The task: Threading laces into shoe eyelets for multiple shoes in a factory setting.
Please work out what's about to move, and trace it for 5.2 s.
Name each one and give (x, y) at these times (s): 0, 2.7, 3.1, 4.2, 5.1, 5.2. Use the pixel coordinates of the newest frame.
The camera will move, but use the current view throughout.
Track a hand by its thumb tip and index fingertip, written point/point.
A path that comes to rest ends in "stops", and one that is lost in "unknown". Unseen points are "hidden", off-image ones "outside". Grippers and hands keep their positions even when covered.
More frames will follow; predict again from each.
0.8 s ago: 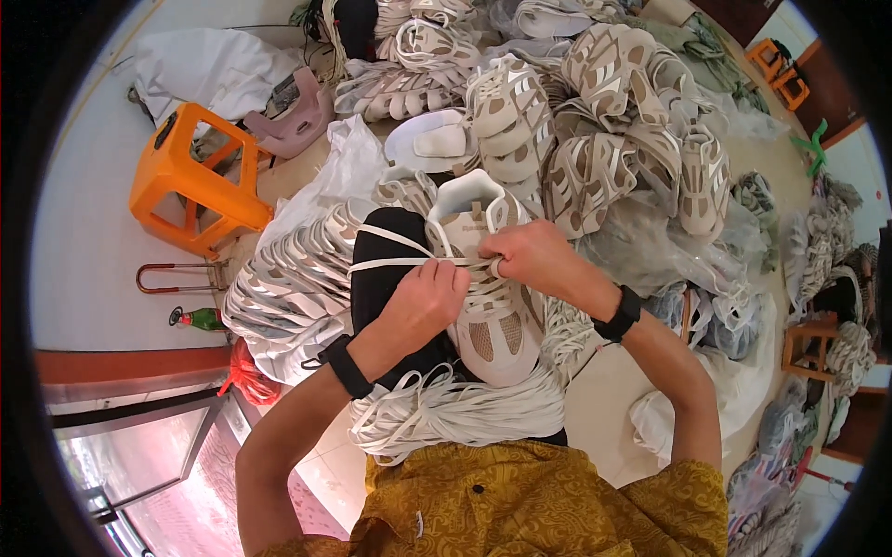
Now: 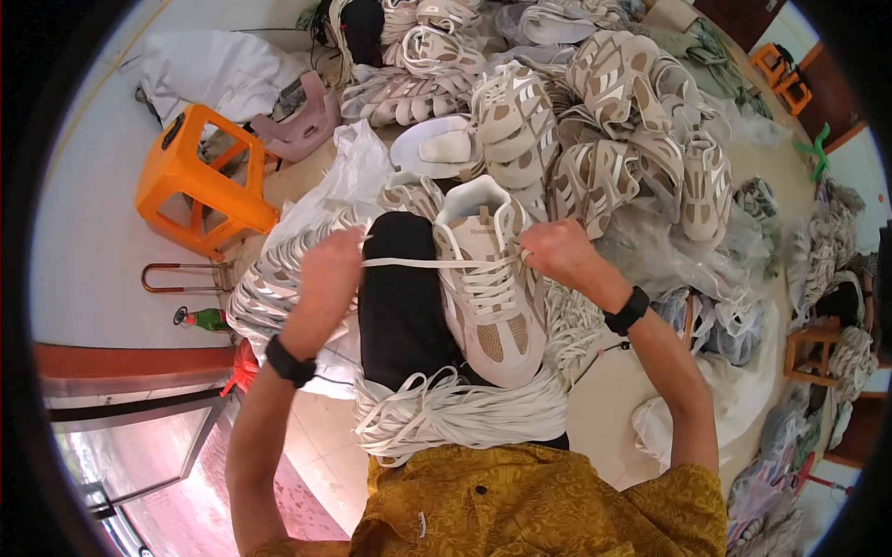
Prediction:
flat white shoelace: (485, 273) (375, 396) (446, 280) (432, 339) (477, 303) (489, 292)

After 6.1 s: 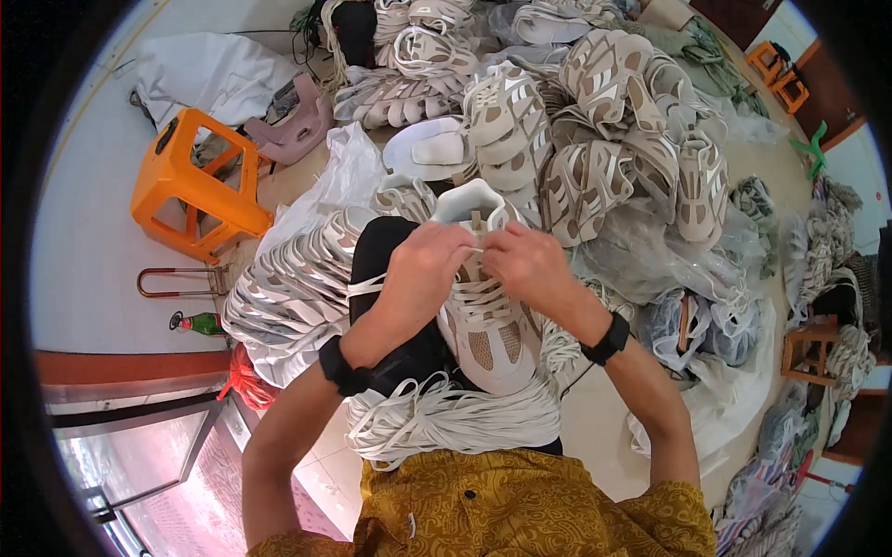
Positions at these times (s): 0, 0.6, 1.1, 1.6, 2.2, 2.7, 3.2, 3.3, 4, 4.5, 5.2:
flat white shoelace: (478, 278) (482, 287) (478, 289) (477, 286) (476, 290) (479, 294) (483, 294) (483, 294) (476, 292) (483, 297) (477, 292)
left hand: (463, 249)/(466, 245) (461, 267)/(464, 261) (455, 270)/(459, 265) (454, 266)/(457, 264) (448, 261)/(450, 261) (454, 267)/(457, 263) (466, 277)/(473, 264) (468, 273)/(475, 256) (461, 269)/(466, 255) (461, 291)/(472, 273) (457, 272)/(463, 254)
right hand: (492, 266)/(490, 259) (504, 270)/(507, 269) (489, 277)/(489, 270) (487, 270)/(487, 268) (483, 265)/(482, 267) (483, 266)/(485, 261) (487, 272)/(493, 261) (487, 270)/(491, 259) (488, 269)/(478, 242) (480, 264)/(474, 248) (501, 269)/(493, 264)

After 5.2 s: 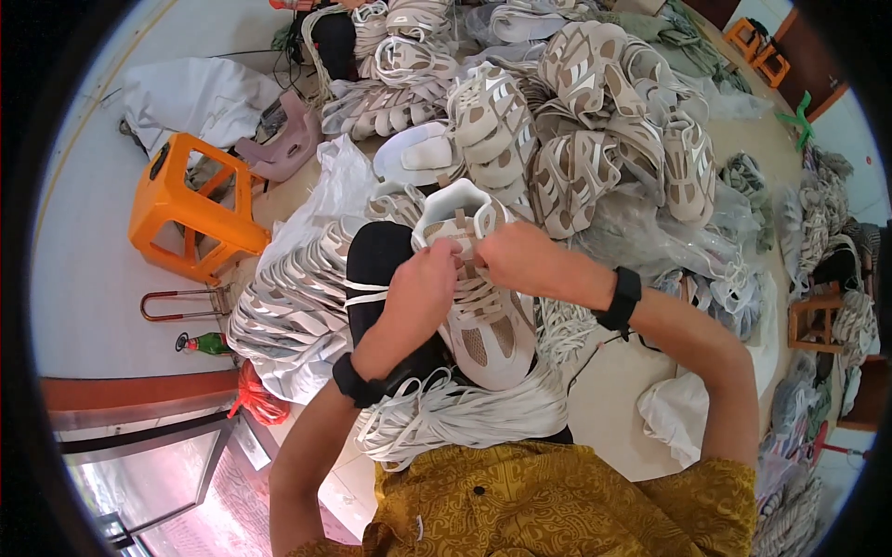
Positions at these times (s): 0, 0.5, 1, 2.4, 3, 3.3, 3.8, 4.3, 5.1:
flat white shoelace: (472, 287) (471, 290) (472, 295) (466, 268) (468, 275) (464, 278) (466, 277) (474, 286) (470, 282)
left hand: (451, 268)/(455, 251) (452, 268)/(453, 264) (454, 262)/(454, 259) (146, 348)/(143, 345) (435, 326)/(433, 272) (436, 282)/(425, 241) (241, 317)/(235, 299) (455, 271)/(458, 256) (446, 262)/(444, 255)
right hand: (494, 262)/(486, 258) (492, 271)/(482, 264) (487, 272)/(485, 268) (769, 156)/(765, 150) (558, 237)/(539, 217) (481, 273)/(455, 241) (498, 248)/(475, 232) (484, 251)/(468, 243) (504, 236)/(490, 232)

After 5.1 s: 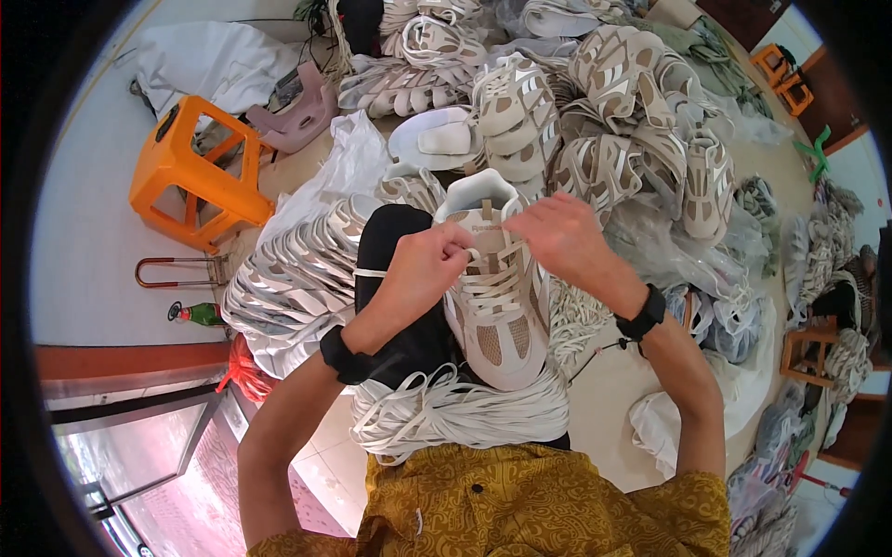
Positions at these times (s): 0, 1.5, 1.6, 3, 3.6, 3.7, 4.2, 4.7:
left hand: (466, 254)/(463, 247) (470, 268)/(476, 274) (471, 267)/(478, 274) (474, 267)/(469, 265) (461, 266)/(455, 281) (470, 262)/(465, 277) (455, 261)/(453, 260) (414, 275)/(410, 270)
right hand: (529, 235)/(516, 229) (490, 267)/(495, 261) (493, 267)/(495, 261) (520, 245)/(515, 241) (539, 267)/(524, 262) (556, 258)/(546, 252) (551, 176)/(547, 171) (507, 234)/(503, 222)

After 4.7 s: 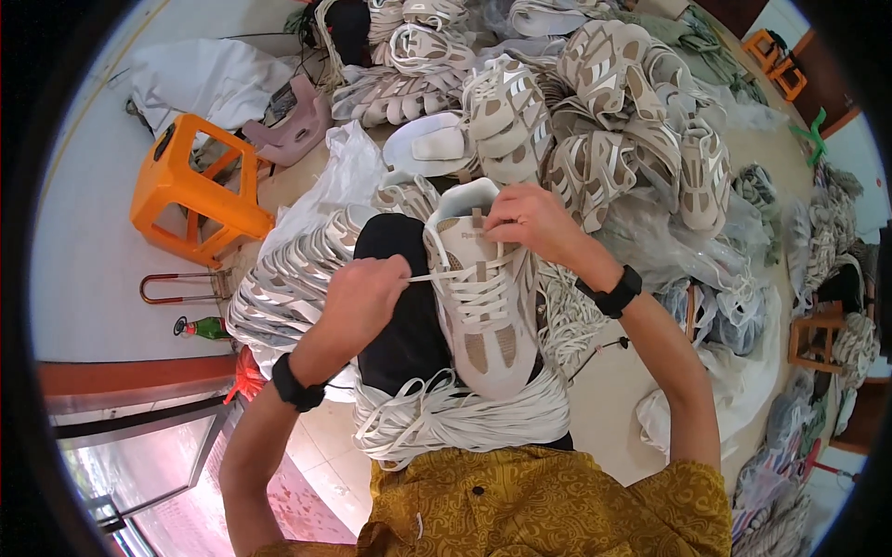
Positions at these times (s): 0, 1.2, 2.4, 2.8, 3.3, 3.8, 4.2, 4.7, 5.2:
flat white shoelace: (478, 280) (479, 281) (484, 271) (481, 271) (489, 281) (514, 272) (510, 286) (520, 277) (511, 288)
left hand: (406, 284)/(402, 279) (423, 266)/(428, 254) (324, 260)/(323, 257) (368, 274)/(377, 255) (468, 285)/(468, 230) (497, 295)/(506, 284) (491, 279)/(498, 275) (489, 279)/(494, 271) (488, 284)/(490, 278)
right hand: (496, 238)/(492, 226) (523, 260)/(511, 247) (543, 240)/(539, 228) (584, 203)/(578, 197) (527, 251)/(537, 245) (525, 255)/(540, 246) (528, 256)/(543, 243) (526, 254)/(537, 242) (515, 259)/(496, 250)

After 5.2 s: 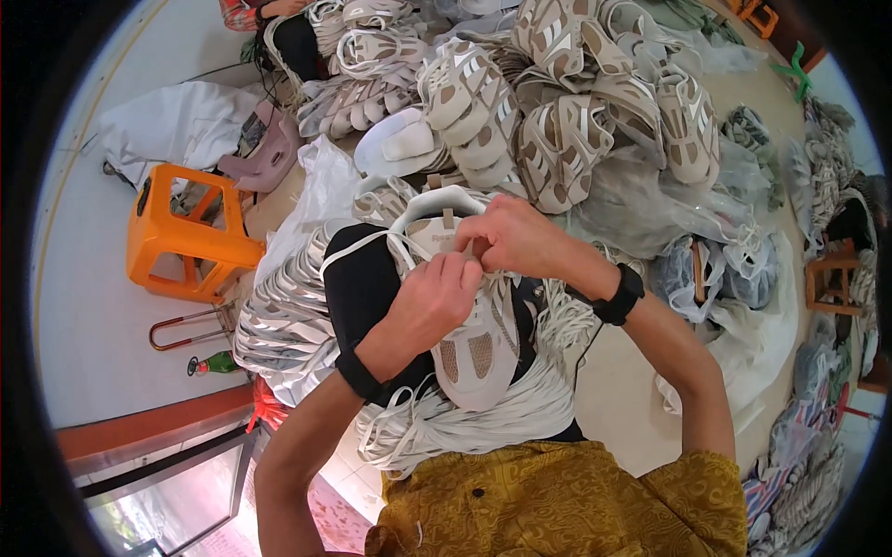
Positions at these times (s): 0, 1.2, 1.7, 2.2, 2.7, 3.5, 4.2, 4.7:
flat white shoelace: (486, 281) (459, 295) (460, 294) (458, 293) (452, 286) (461, 265) (456, 270) (479, 266)
left hand: (462, 281)/(461, 275) (434, 265)/(437, 259) (434, 267)/(435, 258) (418, 263)/(419, 256) (359, 272)/(374, 243) (194, 320)/(196, 308) (174, 352)/(175, 346) (397, 270)/(400, 262)
right hand: (487, 250)/(465, 244) (495, 277)/(479, 260) (497, 277)/(480, 259) (484, 256)/(470, 255) (485, 276)/(468, 256) (556, 225)/(559, 221) (699, 195)/(693, 193) (795, 173)/(790, 167)

